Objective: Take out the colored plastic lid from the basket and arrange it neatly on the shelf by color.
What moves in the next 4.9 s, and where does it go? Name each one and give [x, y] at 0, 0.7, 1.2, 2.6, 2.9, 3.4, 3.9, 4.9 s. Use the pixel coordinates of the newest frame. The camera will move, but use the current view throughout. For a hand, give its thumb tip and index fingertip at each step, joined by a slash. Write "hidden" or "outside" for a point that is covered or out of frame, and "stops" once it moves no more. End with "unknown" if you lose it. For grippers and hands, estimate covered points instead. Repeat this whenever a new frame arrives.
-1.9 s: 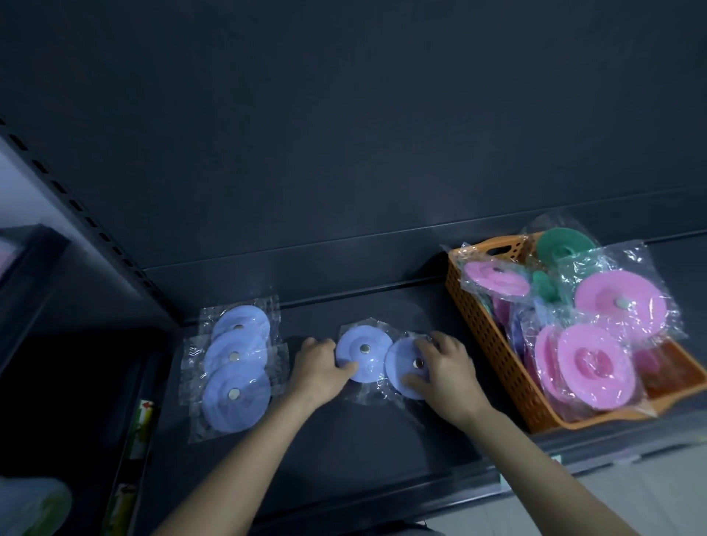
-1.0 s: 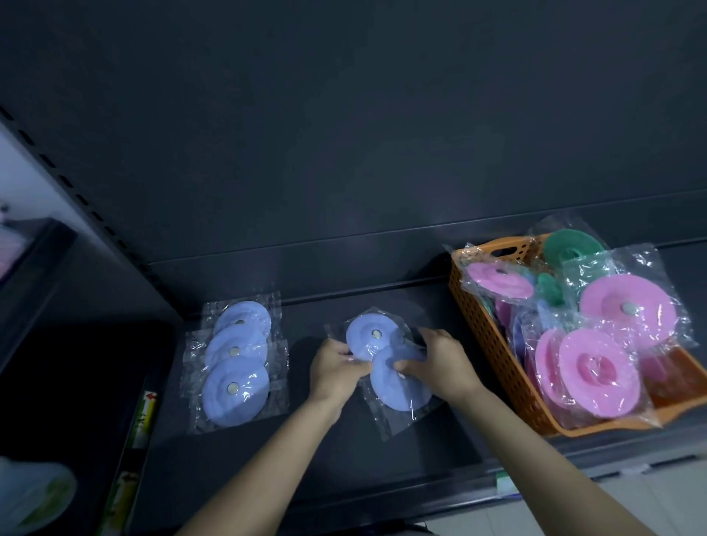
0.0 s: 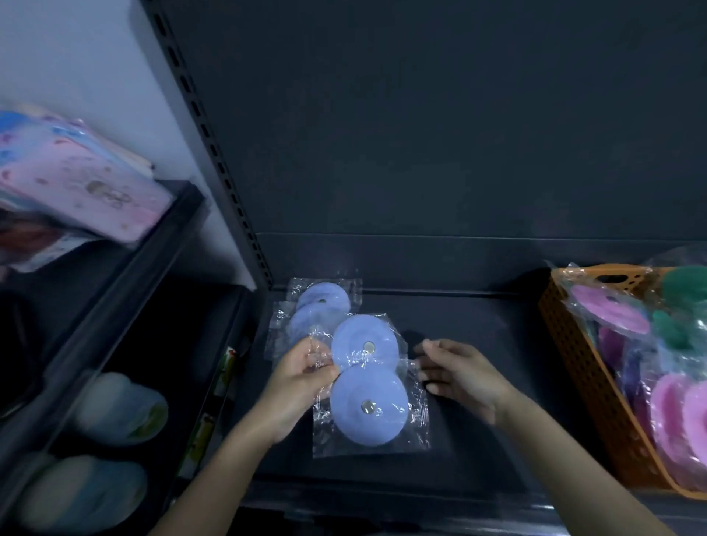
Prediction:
blue lid in clear wrapper: [366, 345] [317, 372] [315, 373] [305, 372] [303, 372] [303, 377] [300, 377] [306, 380]
blue lid in clear wrapper: [369, 406] [300, 432] [298, 435] [290, 437] [276, 436] [288, 434] [284, 431] [288, 424]
left hand: [340, 372]/[334, 362] [294, 392]/[284, 375] [283, 366]/[260, 373] [274, 359]/[266, 369] [274, 360]/[269, 366] [273, 367]/[280, 375] [276, 399]/[269, 365] [283, 350]/[278, 329]
right hand: [419, 342]/[412, 351] [348, 390]/[351, 372] [353, 385]/[354, 382] [348, 405]/[349, 402] [334, 400]/[334, 399] [345, 392]/[348, 394] [335, 372]/[343, 377] [375, 346]/[357, 336]

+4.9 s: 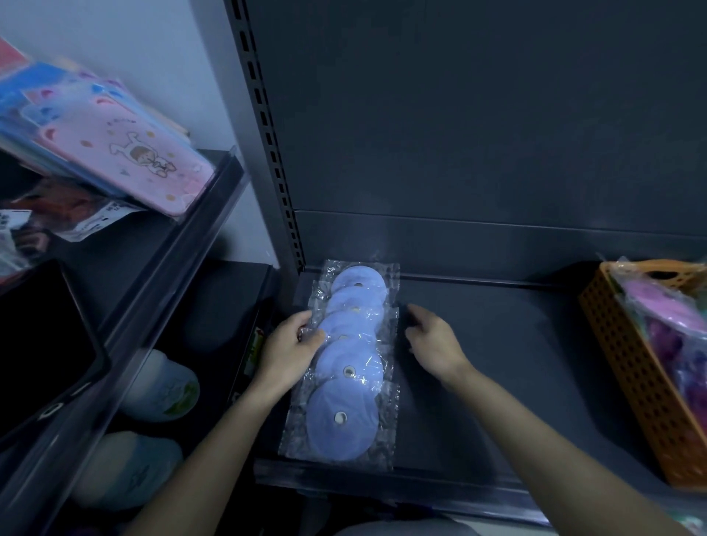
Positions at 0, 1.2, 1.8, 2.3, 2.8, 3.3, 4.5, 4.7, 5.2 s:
pink lid in clear wrapper: hidden [702, 426] [702, 426] [702, 426] [702, 426] [702, 426] [652, 295] [589, 277] [537, 298]
pink lid in clear wrapper: hidden [648, 395] [648, 395] [648, 395] [648, 395] [648, 395] [700, 252] [620, 241] [574, 259]
pink lid in clear wrapper: [665, 305] [665, 305] [665, 305] [665, 305] [665, 305] [665, 305] [665, 305] [665, 305] outside
left hand: [321, 332]/[314, 311] [497, 330]/[493, 305] [678, 371]/[663, 322] [678, 375]/[656, 323] outside outside outside outside outside
right hand: [416, 333]/[397, 322] [632, 323]/[620, 290] outside/[705, 338] outside outside outside outside outside outside

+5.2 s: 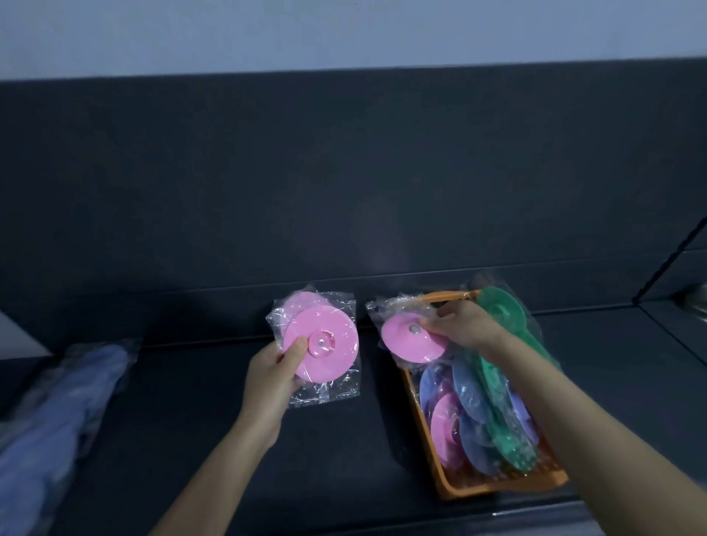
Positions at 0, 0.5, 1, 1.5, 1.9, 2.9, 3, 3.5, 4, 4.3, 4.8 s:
pink lid in clear wrapper: [321, 344] [302, 373] [282, 382] [267, 396] [264, 392] [232, 379] [251, 396] [261, 410] [259, 409] [258, 402] [279, 390]
pink lid in clear wrapper: [304, 307] [283, 342] [259, 355] [239, 371] [228, 370] [228, 370] [228, 370] [240, 369] [203, 367] [189, 360] [211, 357]
pink lid in clear wrapper: [429, 323] [415, 329] [374, 311] [343, 356] [350, 370] [331, 369] [330, 369] [342, 365] [343, 371] [334, 367] [268, 425]
pink lid in clear wrapper: [413, 336] [389, 342] [362, 351] [319, 389] [317, 396] [304, 399] [305, 399] [318, 401] [327, 411] [321, 410] [286, 453]
left hand: [303, 338]/[314, 344] [293, 372]/[303, 379] [258, 384]/[271, 388] [216, 387]/[203, 370] [205, 433]/[220, 383] [139, 391]/[143, 378] [160, 381]/[170, 377] [235, 379]/[237, 340] [194, 380]/[195, 376] [185, 385]/[189, 373] [202, 369]/[214, 370]
right hand: [416, 320]/[430, 328] [409, 314]/[435, 300] [378, 333]/[390, 310] [336, 369]/[337, 364] [339, 385]/[343, 378] [320, 385]/[340, 354] [321, 386]/[337, 355] [343, 380]/[350, 349] [345, 384]/[354, 356] [334, 379]/[333, 361] [272, 403]/[253, 398]

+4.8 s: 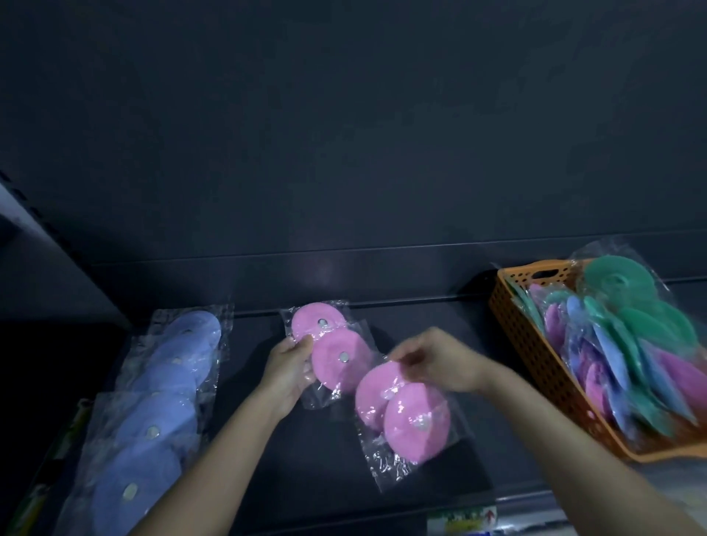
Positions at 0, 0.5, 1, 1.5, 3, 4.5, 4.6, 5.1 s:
pink lid in clear wrapper: [341, 359] [351, 355] [348, 349] [305, 350] [311, 353] [308, 350] [308, 350] [303, 347]
pink lid in clear wrapper: [319, 325] [332, 323] [322, 321] [299, 320] stops
pink lid in clear wrapper: [381, 393] [349, 397] [345, 388] [313, 387] [315, 389] [319, 380] stops
pink lid in clear wrapper: [416, 421] [387, 418] [377, 408] [347, 402] [352, 423] [332, 425] [329, 423] [319, 423]
left hand: [313, 337]/[320, 338] [337, 369]/[334, 344] [327, 369]/[325, 338] [280, 343]/[284, 340] [272, 346]/[249, 329] [339, 407]/[324, 356] [335, 415]/[321, 360] [325, 415]/[311, 356]
right hand: [408, 372]/[388, 367] [375, 371]/[382, 364] [393, 389]/[404, 394] [366, 384]/[366, 384] [345, 384]/[351, 377] [345, 359]/[343, 364] [354, 349]/[357, 358] [348, 351]/[340, 354]

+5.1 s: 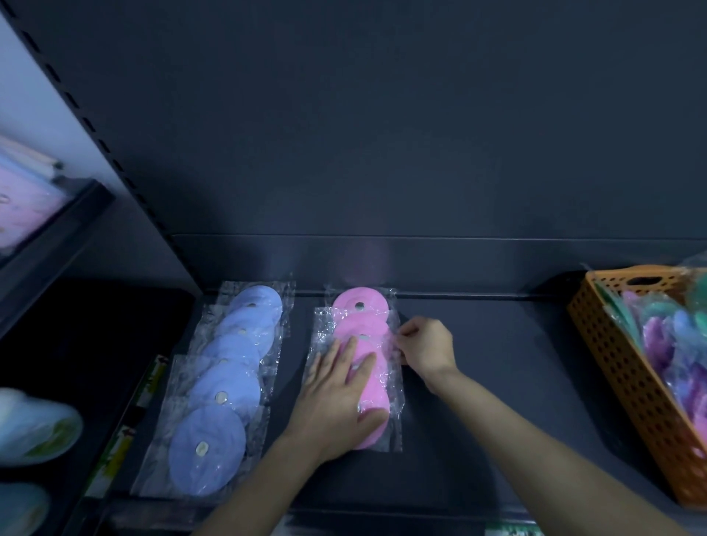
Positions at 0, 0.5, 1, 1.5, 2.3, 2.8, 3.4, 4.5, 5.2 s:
pink lid in clear wrapper: [370, 369] [370, 366] [365, 366] [350, 363] stops
pink lid in clear wrapper: [372, 410] [372, 412] [367, 413] [343, 404] stops
left hand: [383, 405]/[371, 344] [391, 401]/[374, 340] [387, 400]/[372, 339] [506, 391]/[496, 342] outside outside outside outside [700, 200]/outside
right hand: [407, 343]/[399, 345] [416, 329]/[395, 330] [421, 330]/[405, 324] [575, 335]/[559, 338] outside outside outside outside outside

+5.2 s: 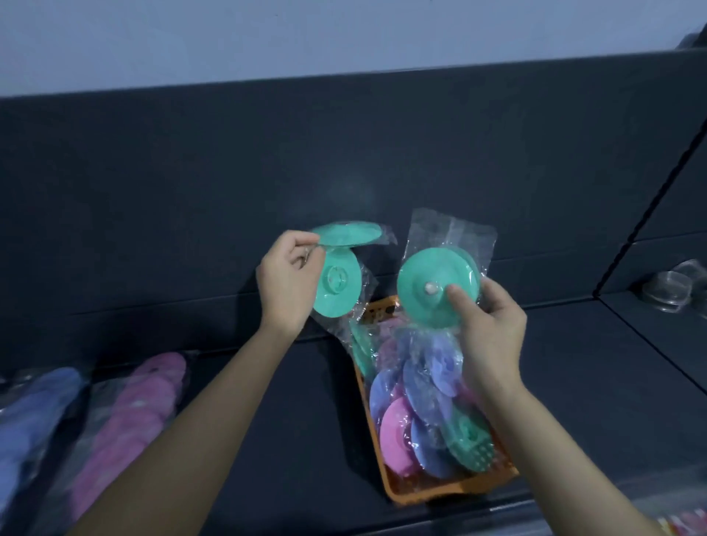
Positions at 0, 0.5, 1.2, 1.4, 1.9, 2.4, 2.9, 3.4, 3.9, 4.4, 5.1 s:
green lid in clear wrapper: [346, 233] [262, 335] [287, 361] stops
green lid in clear wrapper: [336, 281] [248, 386] [287, 430] [295, 415] [275, 409] [267, 408] [270, 392] [280, 386] stops
green lid in clear wrapper: [435, 287] [301, 358] [356, 375] [341, 387] [332, 392] [296, 412] [274, 436] [282, 426] [280, 407] stops
green lid in clear wrapper: [453, 276] [327, 345] [372, 366] [357, 379] [349, 387] [351, 385] [352, 382] [344, 375] [274, 448] [280, 458] [287, 457]
left hand: [319, 250]/[322, 242] [233, 357]/[233, 354] [270, 408]/[273, 371] [274, 397]/[287, 392] [255, 393]/[249, 404] [240, 392]/[254, 402] [255, 424]/[251, 411] [263, 409]/[261, 394] [253, 394]/[259, 396] [255, 416]/[250, 406] [248, 366]/[251, 369]
right hand: [449, 289]/[448, 277] [322, 354]/[322, 351] [371, 370]/[378, 354] [357, 378]/[357, 364] [345, 385]/[356, 382] [310, 389]/[307, 393] [304, 389]/[302, 384] [356, 394]/[358, 369] [285, 492]/[271, 444] [292, 441]/[312, 407] [308, 413]/[311, 405]

